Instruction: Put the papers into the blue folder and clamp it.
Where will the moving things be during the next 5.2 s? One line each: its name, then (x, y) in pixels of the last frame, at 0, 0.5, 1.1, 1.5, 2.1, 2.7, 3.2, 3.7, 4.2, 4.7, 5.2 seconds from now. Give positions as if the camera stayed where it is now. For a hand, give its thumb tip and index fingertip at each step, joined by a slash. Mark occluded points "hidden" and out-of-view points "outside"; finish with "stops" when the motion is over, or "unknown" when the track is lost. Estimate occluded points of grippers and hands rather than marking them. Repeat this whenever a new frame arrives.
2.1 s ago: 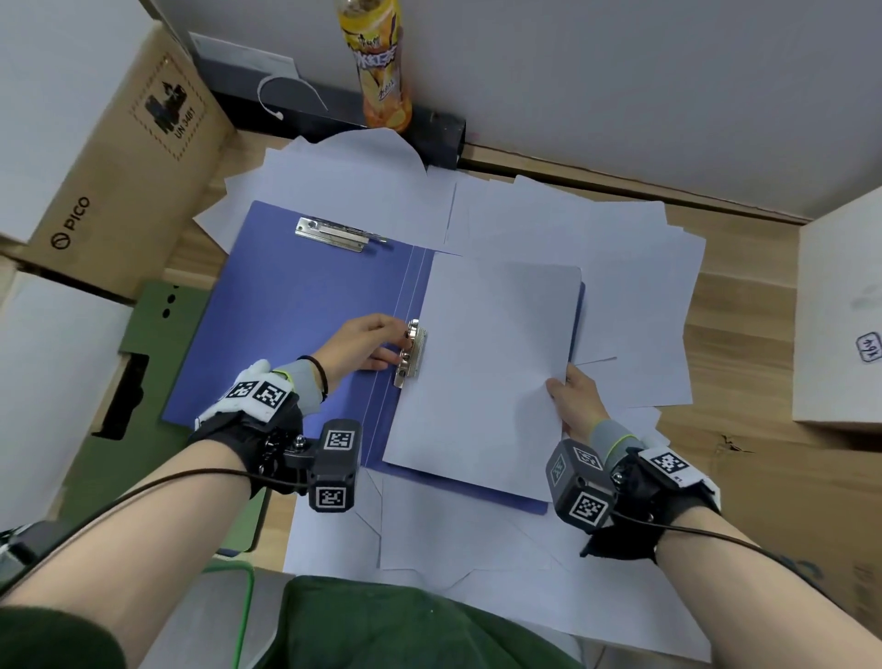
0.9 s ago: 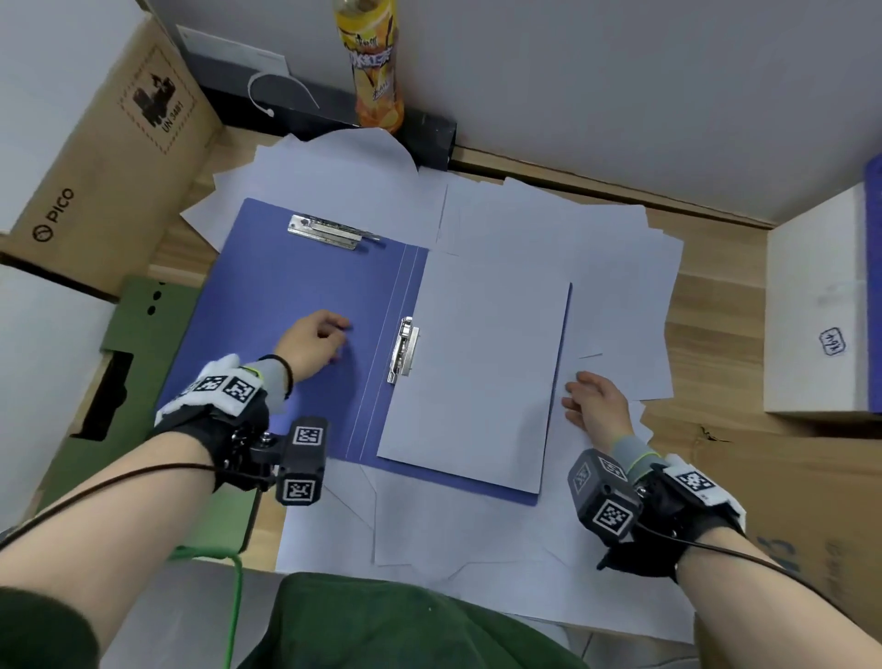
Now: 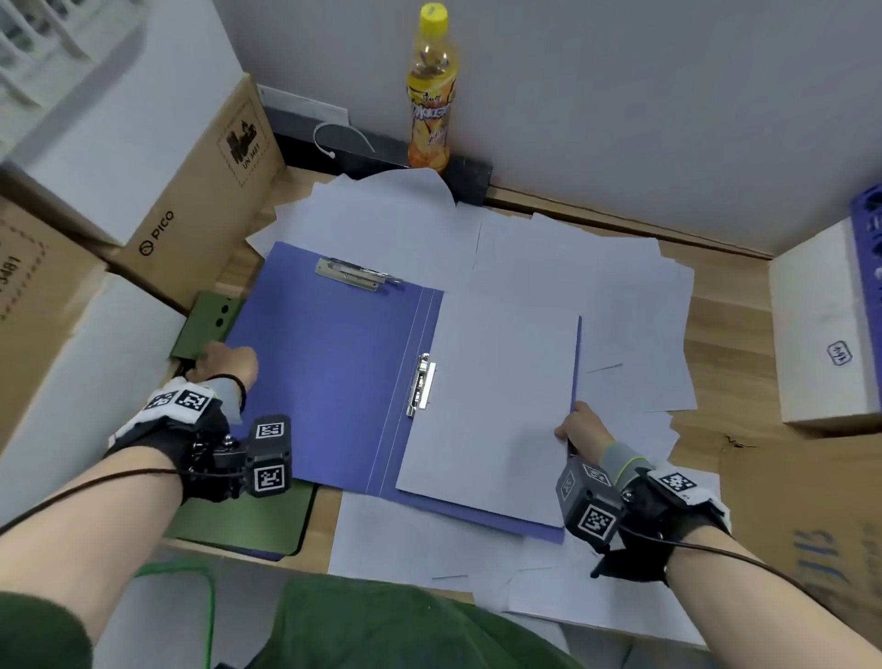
blue folder: (393, 383) (385, 401) (346, 391) stops
bunch of loose white sheets: (606, 303) (606, 303) (606, 303) (606, 303) (607, 299) (702, 211) (649, 238) (493, 357) (446, 429) (437, 406) (467, 369)
left hand: (238, 359)/(217, 353) (286, 344)/(268, 310) (480, 328)/(486, 316) (507, 295)/(500, 271) (519, 301)/(520, 275) (529, 306)/(521, 292) (572, 271)/(567, 265) (434, 344)/(413, 327) (406, 372)/(389, 354) (387, 379)/(382, 356) (408, 339)/(412, 325)
right hand: (567, 433)/(562, 415) (568, 437)/(563, 424) (643, 398)/(642, 387) (667, 342)/(696, 345) (653, 315)/(665, 323) (738, 257)/(759, 233) (685, 300)/(704, 289) (525, 401)/(524, 401) (527, 426)/(532, 438) (504, 407)/(498, 393) (572, 392)/(571, 384)

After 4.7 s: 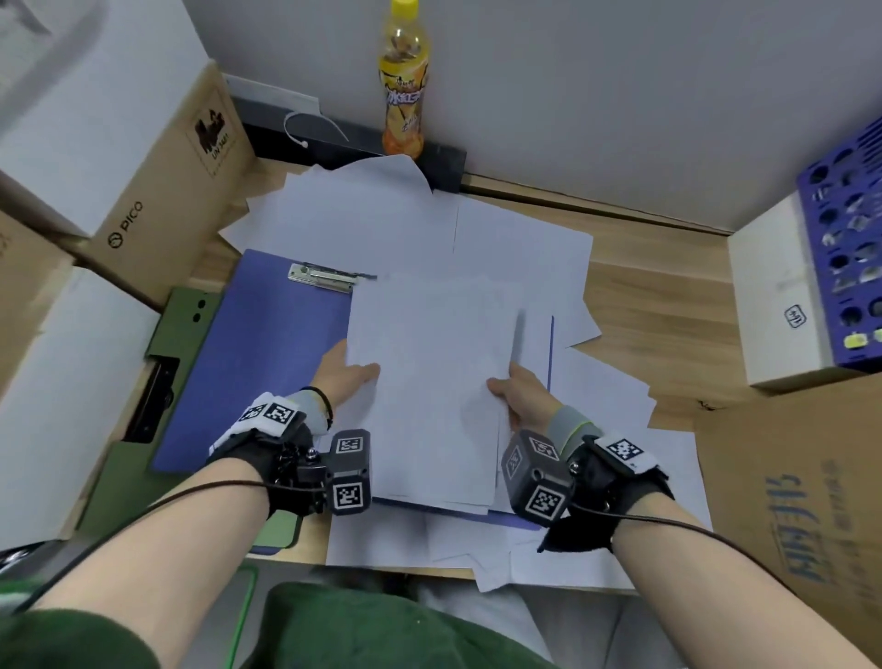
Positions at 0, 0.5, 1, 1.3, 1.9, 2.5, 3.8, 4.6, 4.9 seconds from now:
bunch of loose white sheets: (427, 389) (451, 355) (474, 344) (471, 349) (473, 334) (476, 369) (470, 426) (479, 417) (479, 424)
left hand: (376, 366)/(369, 344) (394, 325)/(397, 312) (431, 302)/(430, 294) (429, 304)/(427, 296) (427, 298)/(429, 289) (434, 338)/(428, 327) (421, 420)/(415, 403) (444, 381)/(430, 363) (436, 391)/(434, 370)
right hand: (493, 385)/(486, 373) (557, 367)/(555, 359) (588, 307)/(605, 306) (564, 282)/(572, 280) (584, 272)/(584, 277) (688, 174)/(688, 186) (571, 402)/(563, 389) (547, 411)/(544, 412) (542, 400)/(540, 395)

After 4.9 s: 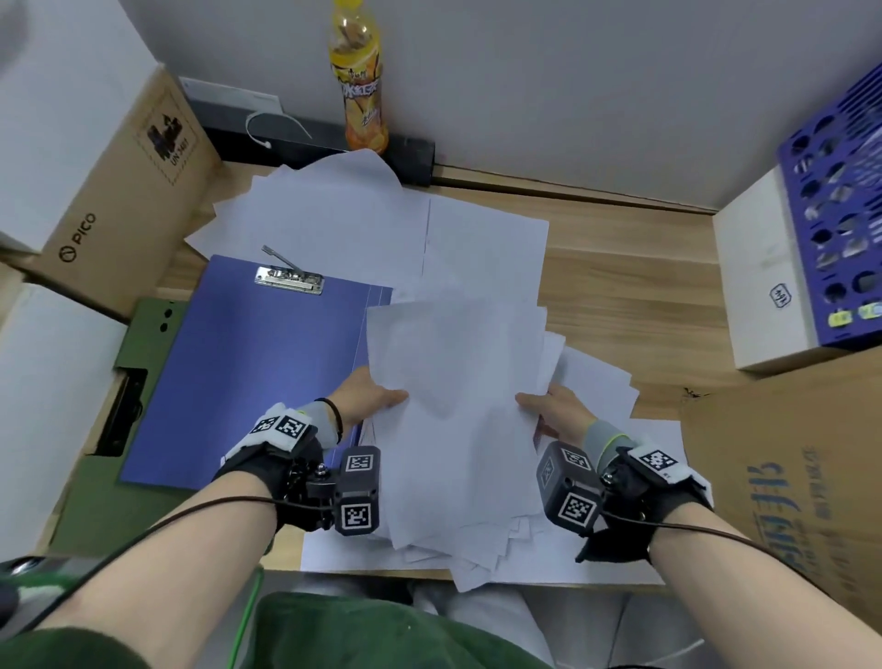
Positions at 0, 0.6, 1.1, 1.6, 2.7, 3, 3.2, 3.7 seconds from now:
bunch of loose white sheets: (458, 421) (444, 191) (440, 200) (440, 218) (439, 357) (446, 402) (444, 409) (391, 391)
left hand: (408, 390)/(407, 369) (388, 223)/(379, 193) (363, 240)/(365, 214) (355, 248)/(361, 227) (365, 319)/(381, 294) (362, 353)/(368, 333) (358, 364)/(360, 345) (250, 289)/(253, 278)
right hand: (517, 395)/(518, 389) (501, 231)/(518, 215) (516, 231)/(526, 208) (507, 261)/(509, 235) (506, 328)/(488, 311) (508, 364)/(490, 338) (505, 366)/(487, 346) (436, 342)/(421, 323)

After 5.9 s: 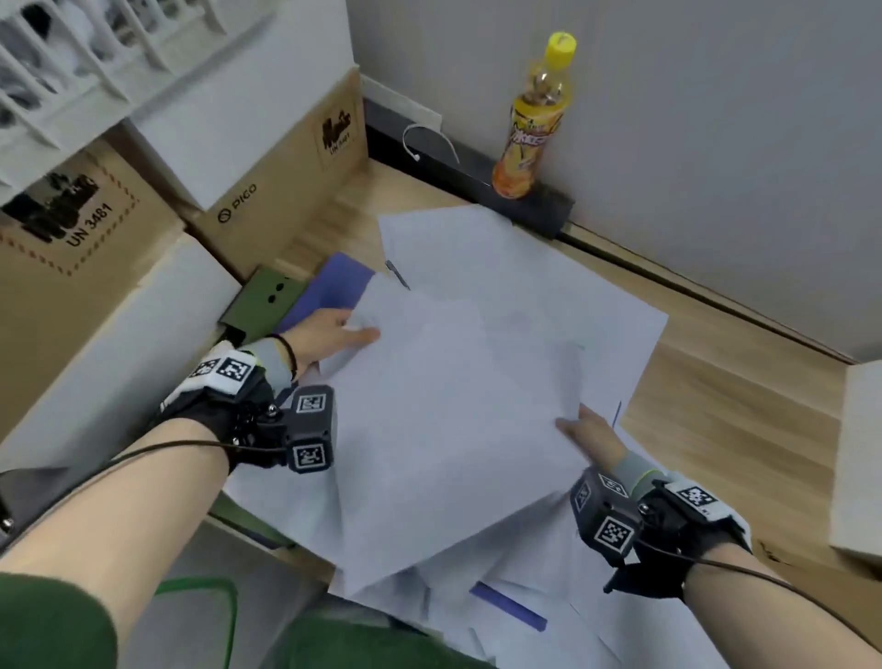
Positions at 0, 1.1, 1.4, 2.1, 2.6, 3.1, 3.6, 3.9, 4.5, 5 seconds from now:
bunch of loose white sheets: (448, 428) (467, 458) (467, 472) (485, 471) (492, 482) (509, 443) (496, 438) (482, 472) (536, 373) (530, 367)
left hand: (380, 330)/(381, 330) (386, 344)/(369, 339) (404, 398)/(394, 359) (421, 381)/(415, 367) (424, 440)/(443, 422) (508, 376)/(491, 306) (424, 379)/(414, 374) (407, 428)/(413, 409) (437, 347)/(450, 309) (416, 336)/(424, 317)
right hand: (563, 424)/(552, 409) (563, 442)/(554, 423) (546, 453)/(539, 439) (563, 444)/(559, 437) (562, 457)/(579, 444) (586, 426)/(565, 414) (604, 462)/(603, 449) (578, 487)/(569, 465) (635, 426)/(633, 388) (649, 417)/(653, 389)

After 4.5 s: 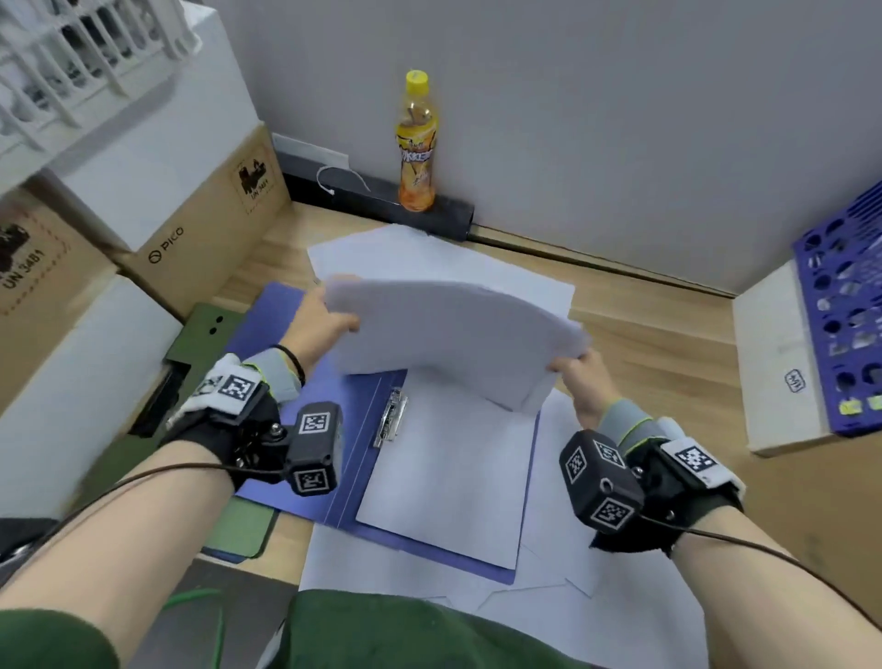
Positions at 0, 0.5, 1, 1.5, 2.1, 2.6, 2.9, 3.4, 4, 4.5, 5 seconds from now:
bunch of loose white sheets: (452, 338) (445, 333) (445, 343) (440, 332) (431, 303) (390, 426) (355, 439) (332, 422) (356, 434) (329, 434) (304, 418)
left hand: (358, 327)/(365, 294) (342, 325)/(345, 306) (344, 340)/(358, 315) (342, 337)/(357, 328) (404, 346)/(408, 332) (336, 449)/(330, 436) (300, 434)/(306, 418) (272, 385)/(275, 368) (339, 320)/(373, 307) (260, 306)/(267, 303) (256, 361)/(267, 360)
right hand: (548, 369)/(542, 339) (557, 358)/(552, 331) (537, 362)/(534, 335) (527, 354)/(520, 356) (493, 363)/(484, 363) (452, 408)/(448, 421) (408, 423)/(402, 423) (384, 416)/(375, 416) (398, 422)/(388, 421) (379, 418)/(371, 421) (358, 418)/(349, 421)

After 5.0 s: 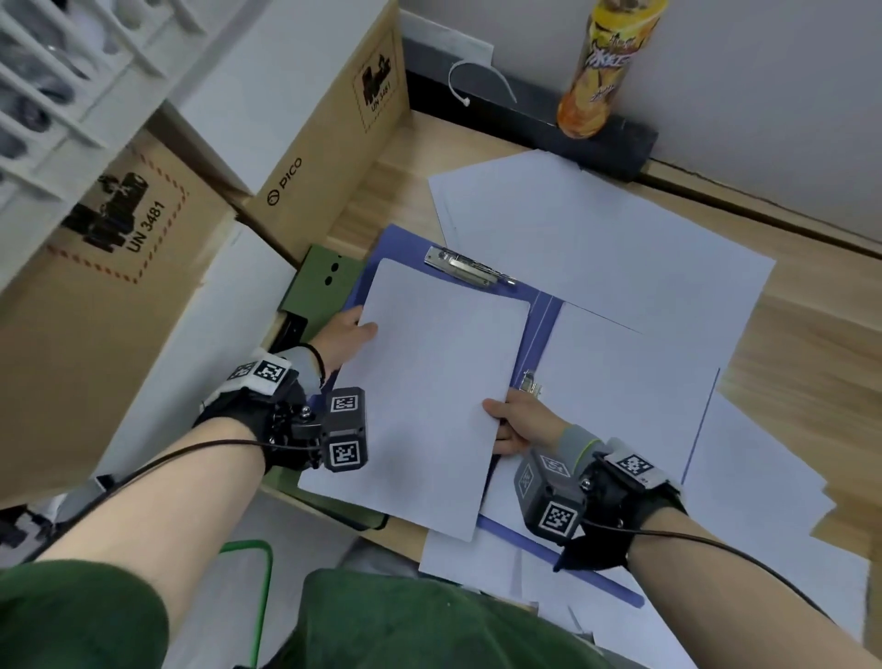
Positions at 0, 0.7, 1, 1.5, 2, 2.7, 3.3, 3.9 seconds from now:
bunch of loose white sheets: (425, 393) (430, 378) (433, 373) (433, 370) (446, 374) stops
left hand: (375, 324)/(383, 320) (380, 306)/(391, 299) (384, 296)/(386, 283) (379, 288)/(383, 265) (472, 263)/(484, 238) (511, 253)/(518, 266) (446, 235)/(437, 219) (378, 251)/(371, 238)
right hand: (485, 404)/(477, 409) (496, 398)/(482, 400) (500, 389)/(487, 392) (531, 357)/(527, 360) (574, 338)/(572, 376) (568, 327)/(554, 364) (565, 327)/(551, 358) (569, 322)/(548, 358)

